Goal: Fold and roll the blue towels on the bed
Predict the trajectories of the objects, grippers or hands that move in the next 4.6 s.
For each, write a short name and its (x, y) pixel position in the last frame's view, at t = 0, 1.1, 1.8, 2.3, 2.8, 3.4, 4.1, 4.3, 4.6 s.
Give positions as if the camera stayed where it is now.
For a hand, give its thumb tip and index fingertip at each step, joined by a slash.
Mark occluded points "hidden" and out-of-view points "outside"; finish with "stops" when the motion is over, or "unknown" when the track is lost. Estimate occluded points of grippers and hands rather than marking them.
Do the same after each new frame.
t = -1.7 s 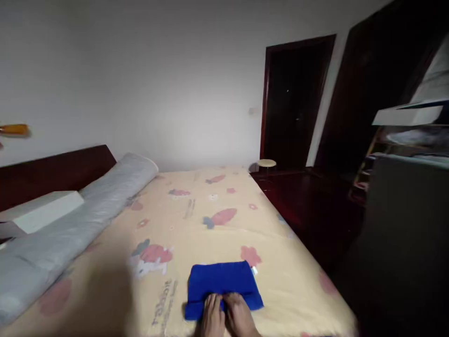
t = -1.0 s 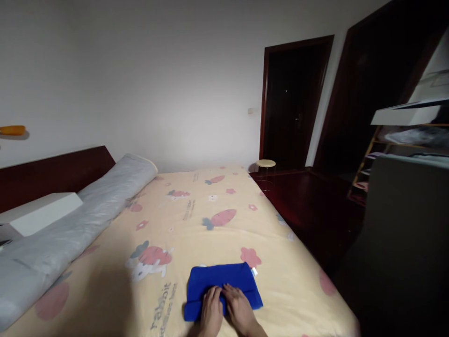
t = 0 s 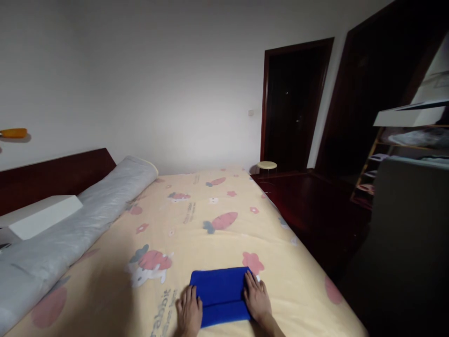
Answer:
left hand: (194, 297)/(195, 285) (213, 290)/(215, 274) (212, 289)/(213, 273) (222, 324)/(228, 304) (203, 335)/(210, 300) (201, 326)/(208, 304) (194, 320)/(202, 307) unknown
right hand: (246, 288)/(245, 273) (227, 292)/(222, 278) (237, 290)/(231, 275) (237, 323)/(231, 301) (252, 324)/(245, 300) (257, 318)/(245, 299) (254, 312)/(246, 298) (250, 310)/(241, 293) (231, 325)/(220, 303)

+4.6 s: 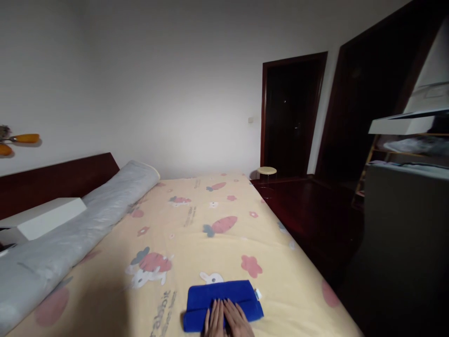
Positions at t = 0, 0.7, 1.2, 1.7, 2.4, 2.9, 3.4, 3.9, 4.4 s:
left hand: (220, 326)/(222, 303) (203, 334)/(205, 301) (198, 336)/(203, 303) outside/(209, 312) (203, 315)/(209, 301) (205, 309)/(208, 298) (216, 318)/(220, 291) (200, 318)/(196, 293) (222, 320)/(221, 295)
right hand: (229, 328)/(218, 306) (256, 322)/(244, 296) (256, 322)/(245, 297) (249, 322)/(241, 304) (247, 313)/(240, 307) (241, 316)/(231, 301) (225, 312)/(220, 291) (242, 305)/(239, 287) (232, 323)/(219, 294)

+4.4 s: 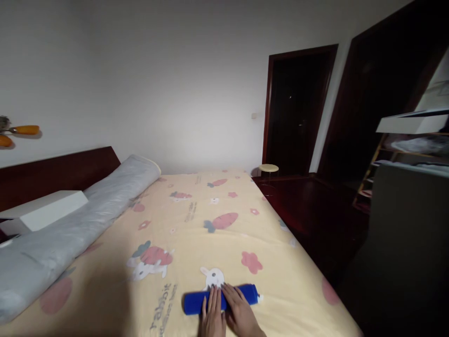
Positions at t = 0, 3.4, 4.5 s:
blue towel: (221, 299) (249, 289) (290, 246)
right hand: (231, 317)/(219, 288) (254, 272)/(251, 259) (307, 258)/(302, 250)

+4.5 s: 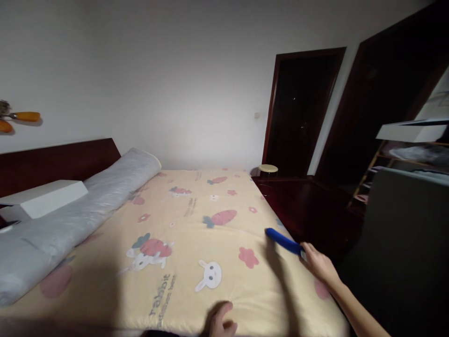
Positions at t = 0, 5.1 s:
blue towel: (286, 243) (285, 257)
left hand: (232, 327)/(232, 306) outside/(234, 268)

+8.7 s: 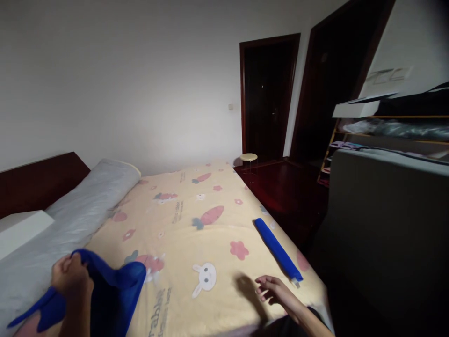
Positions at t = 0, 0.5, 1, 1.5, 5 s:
blue towel: hidden (210, 282) (228, 289) (240, 275) (209, 279)
right hand: (258, 282)/(257, 282) (247, 303)/(239, 277) (260, 282)/(257, 282) (280, 259)/(278, 254) (268, 272)/(264, 273)

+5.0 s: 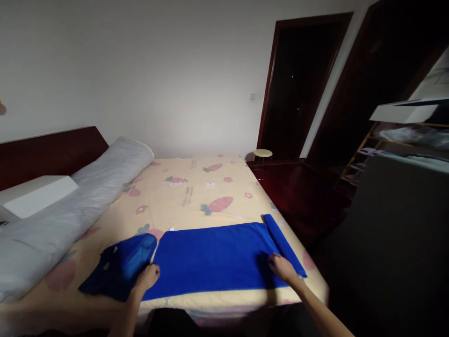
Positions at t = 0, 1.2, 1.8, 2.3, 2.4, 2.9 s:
left hand: (157, 273)/(160, 274) (205, 291)/(205, 283) (207, 266)/(216, 267) (152, 276)/(156, 287) (156, 271)/(159, 279) (211, 271)/(210, 257)
right hand: (272, 264)/(268, 263) (233, 303)/(226, 293) (237, 266)/(232, 263) unknown

